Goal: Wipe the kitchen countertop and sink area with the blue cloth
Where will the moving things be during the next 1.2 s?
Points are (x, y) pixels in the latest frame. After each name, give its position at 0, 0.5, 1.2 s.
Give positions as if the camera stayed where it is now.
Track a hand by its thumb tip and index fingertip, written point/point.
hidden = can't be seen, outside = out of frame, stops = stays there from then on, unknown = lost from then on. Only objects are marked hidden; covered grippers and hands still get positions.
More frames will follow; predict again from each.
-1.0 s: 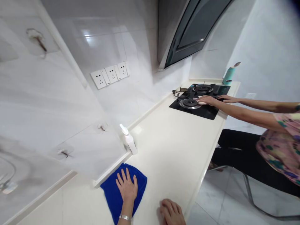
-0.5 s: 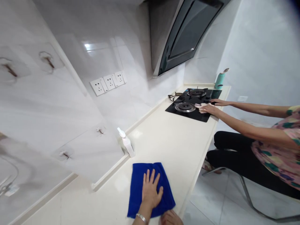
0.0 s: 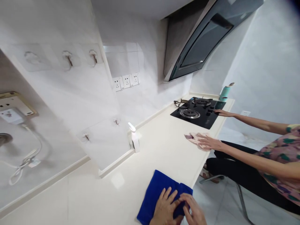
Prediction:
blue cloth: (164, 199) outside outside
left hand: (179, 218)/(182, 198) outside outside
right hand: (184, 202)/(179, 200) (161, 209)/(157, 211) (178, 189)/(175, 189)

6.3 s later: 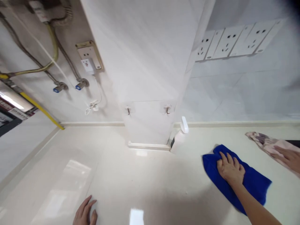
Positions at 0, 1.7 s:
blue cloth: (236, 178) outside
right hand: (221, 159)/(222, 153) outside/(58, 220)

